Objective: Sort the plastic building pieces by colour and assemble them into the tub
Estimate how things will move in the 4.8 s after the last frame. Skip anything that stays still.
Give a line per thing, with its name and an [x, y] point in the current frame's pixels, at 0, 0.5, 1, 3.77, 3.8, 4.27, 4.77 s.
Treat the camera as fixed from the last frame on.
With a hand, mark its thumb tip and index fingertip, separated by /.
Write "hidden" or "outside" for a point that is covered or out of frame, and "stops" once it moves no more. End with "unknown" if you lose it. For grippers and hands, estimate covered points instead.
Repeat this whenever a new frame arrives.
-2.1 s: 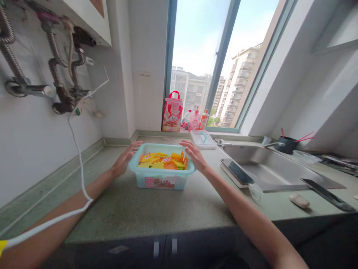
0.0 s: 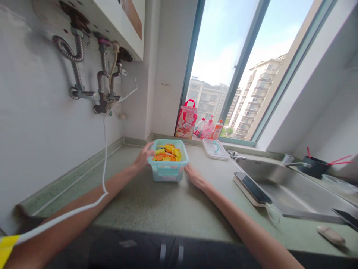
light blue plastic tub: [168, 162] [160, 152] [163, 153] [204, 158] [205, 158] [222, 152] [220, 154]
pile of multicoloured building pieces: [167, 154] [159, 144] hidden [154, 164] stops
left hand: [155, 152]/[155, 143] [147, 149]/[147, 141] [133, 140]/[143, 141] [132, 141]/[134, 139] [132, 141]/[134, 139] [130, 142]/[132, 139] [129, 142]/[132, 140]

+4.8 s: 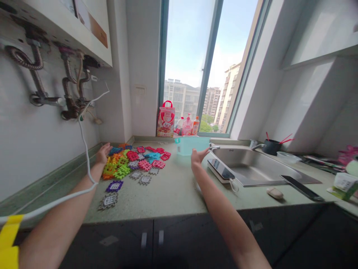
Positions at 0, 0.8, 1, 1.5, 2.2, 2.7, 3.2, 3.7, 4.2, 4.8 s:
light blue plastic tub: [193, 146] [200, 150] stops
pile of multicoloured building pieces: [134, 163] [134, 163] [134, 163] [132, 162] [124, 162] [117, 160] [120, 163] stops
right hand: [194, 149]/[209, 147] [199, 152]/[200, 146] [203, 148]/[204, 141] [155, 164]/[156, 155] [154, 158]/[152, 154] [136, 162]/[134, 160] [149, 159]/[145, 154] [150, 160]/[146, 159] [147, 160]/[142, 158] [159, 156]/[157, 154]

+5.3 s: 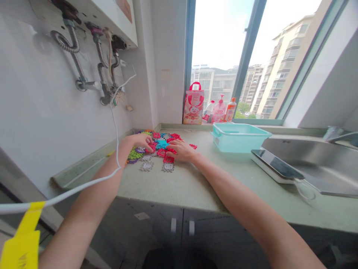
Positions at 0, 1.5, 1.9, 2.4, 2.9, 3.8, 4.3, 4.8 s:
pile of multicoloured building pieces: [147, 148] [150, 147] [148, 150] [145, 149] [134, 148] [143, 149] stops
group of red building pieces: [169, 148] [173, 147] [170, 150] [173, 150] [181, 149] stops
left hand: [153, 153]/[153, 143] [155, 152]/[153, 147] [157, 148]/[155, 143] [159, 158]/[159, 154] [178, 166]/[180, 145] [151, 143]/[154, 141] [148, 137]/[151, 136] [158, 130]/[158, 128]
right hand: [166, 153]/[166, 150] [182, 143]/[179, 141] [173, 146]/[170, 146] [163, 156]/[160, 153] [181, 158]/[177, 158] [183, 154]/[182, 155] [184, 154]/[182, 155] [184, 153]/[181, 150]

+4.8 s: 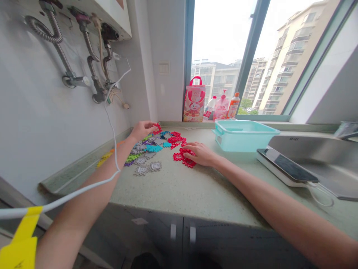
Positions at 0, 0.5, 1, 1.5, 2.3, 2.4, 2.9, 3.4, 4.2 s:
pile of multicoloured building pieces: [141, 149] [139, 149] [138, 149] [130, 149] stops

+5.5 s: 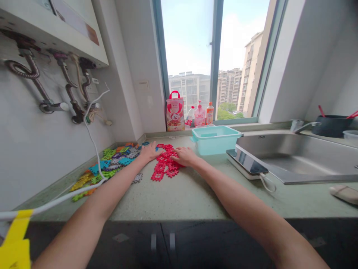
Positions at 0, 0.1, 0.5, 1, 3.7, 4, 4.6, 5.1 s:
group of red building pieces: [166, 162] [165, 162] [168, 164] [172, 173] stops
left hand: [162, 151]/[155, 143] [162, 151]/[155, 145] [164, 152]/[169, 149] [163, 171]/[168, 161] [161, 164]/[167, 156] [161, 163]/[166, 156] [163, 165]/[168, 158] [164, 169]/[171, 157]

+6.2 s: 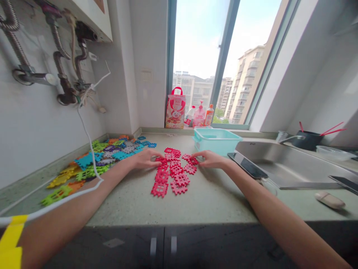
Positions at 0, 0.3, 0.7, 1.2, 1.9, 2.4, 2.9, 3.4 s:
small stack of pinkish-red square pieces: [191, 159] [192, 158] [191, 163] [191, 163] [183, 177] [182, 177] [179, 165] [181, 164]
left hand: [162, 164]/[165, 161] [162, 163]/[163, 159] [161, 165]/[163, 161] [157, 165]/[161, 155] [159, 172]/[167, 164] [161, 173]/[167, 162] [162, 168]/[165, 162] [164, 172]/[165, 162]
right hand: [201, 166]/[190, 161] [197, 162]/[193, 159] [190, 175]/[191, 170] [194, 172]/[193, 165] [190, 182]/[182, 174] [187, 185]/[185, 179] [178, 168]/[180, 163] [181, 170]/[183, 165]

